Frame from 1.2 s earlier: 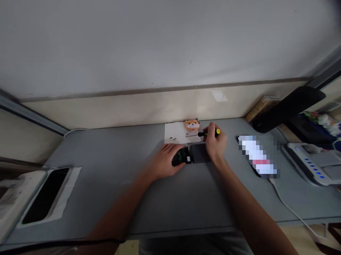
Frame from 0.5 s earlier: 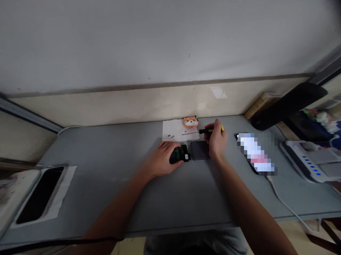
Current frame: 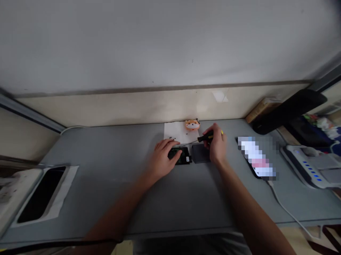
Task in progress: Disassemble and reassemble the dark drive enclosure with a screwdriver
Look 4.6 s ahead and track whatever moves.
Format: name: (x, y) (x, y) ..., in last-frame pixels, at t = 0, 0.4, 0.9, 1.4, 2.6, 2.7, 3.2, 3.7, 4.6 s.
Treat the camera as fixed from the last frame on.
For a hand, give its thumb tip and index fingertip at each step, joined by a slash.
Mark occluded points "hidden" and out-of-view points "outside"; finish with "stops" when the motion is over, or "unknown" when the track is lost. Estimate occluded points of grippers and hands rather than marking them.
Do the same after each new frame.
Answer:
black and yellow screwdriver: (204, 137) (202, 138) (200, 141) (198, 141) (200, 137) (201, 137) (203, 139) (199, 139) (198, 140)
left hand: (179, 150)/(179, 145) (178, 147)/(178, 148) (184, 155)/(183, 149) (185, 163)/(186, 147) (183, 162)/(183, 157) stops
right hand: (215, 120)/(205, 135) (212, 121)/(203, 136) (199, 132)/(199, 135) (196, 132)/(195, 137) (193, 131)/(195, 134) (198, 130)/(198, 136) (204, 128)/(201, 134) (208, 127)/(199, 135) (205, 128)/(199, 135)

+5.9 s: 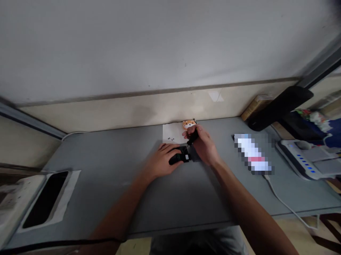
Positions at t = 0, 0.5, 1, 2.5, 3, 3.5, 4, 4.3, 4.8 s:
right hand: (199, 125)/(192, 133) (195, 130)/(195, 133) (197, 128)/(195, 134) (199, 128)/(193, 137) (193, 132)/(192, 137) (203, 124)/(192, 132) (201, 127)/(194, 137) stops

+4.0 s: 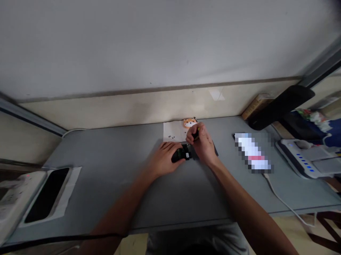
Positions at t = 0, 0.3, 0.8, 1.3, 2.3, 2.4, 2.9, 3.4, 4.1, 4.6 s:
black and yellow screwdriver: (195, 136) (196, 136) (195, 135) (203, 133) (198, 135) (197, 134) (193, 138) (191, 142) (192, 143) (191, 138)
right hand: (203, 125)/(195, 134) (204, 124)/(196, 135) (203, 125)/(196, 135) (217, 118)/(206, 130) (206, 121)/(198, 133) (206, 121)/(199, 132) (198, 129)/(191, 139) (186, 138)/(191, 140) (183, 137)/(190, 142) (197, 126)/(184, 129)

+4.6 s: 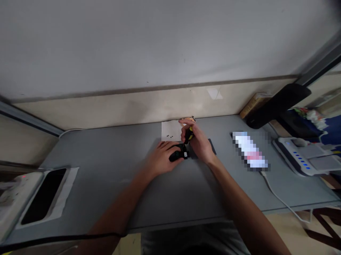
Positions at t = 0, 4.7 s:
black and yellow screwdriver: (188, 137) (224, 143)
right hand: (194, 125)/(181, 128) (229, 113)/(216, 130)

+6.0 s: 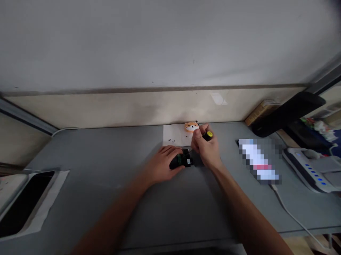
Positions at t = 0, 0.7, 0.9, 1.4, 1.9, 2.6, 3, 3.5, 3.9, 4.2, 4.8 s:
black and yellow screwdriver: (202, 140) (197, 136) (202, 140) (199, 134) (206, 128) (194, 134) (189, 137) (186, 140) (186, 140) (188, 139) (189, 138)
left hand: (182, 165)/(184, 156) (183, 165)/(185, 158) (183, 165)/(185, 157) (183, 166)/(185, 159) (173, 149)/(177, 148) (169, 146)/(172, 147) (161, 145)/(167, 148) (165, 150)/(170, 153) (168, 150)/(170, 152) (168, 150)/(171, 152) (171, 149)/(171, 151)
right hand: (198, 127)/(202, 135) (206, 122)/(193, 124) (197, 126)/(204, 133) (201, 123)/(200, 126) (211, 120)/(210, 124) (202, 123)/(198, 128) (193, 127)/(192, 130) (189, 131)/(189, 132) (190, 131)/(190, 132) (194, 129)/(192, 130) (194, 128)/(193, 130)

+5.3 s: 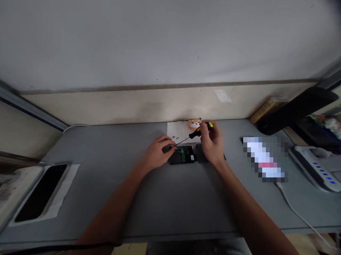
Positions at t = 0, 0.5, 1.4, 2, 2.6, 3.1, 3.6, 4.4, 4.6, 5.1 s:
black and yellow screwdriver: (195, 134) (194, 134) (188, 137) (185, 135) (187, 131) (188, 133) (188, 132) (208, 151) (217, 155) (203, 157)
dark gray drive enclosure cover: (210, 152) (210, 152) (210, 152) (210, 152) (210, 152) (210, 152) (210, 152) (209, 153) (212, 153) (198, 155)
left hand: (174, 146)/(176, 147) (174, 146)/(176, 147) (169, 147)/(174, 149) (170, 148)/(175, 150) (170, 148)/(175, 149) (170, 148)/(175, 149) (169, 148)/(175, 149) (174, 166)/(177, 146) (174, 167)/(178, 148) (178, 167)/(181, 146)
right hand: (201, 123)/(199, 126) (201, 123)/(199, 127) (188, 129)/(191, 132) (185, 119)/(181, 122) (197, 116)/(186, 122) (198, 116)/(186, 122) (199, 117)/(188, 122) (208, 162)/(199, 145) (217, 163)/(205, 147) (204, 167)/(194, 157)

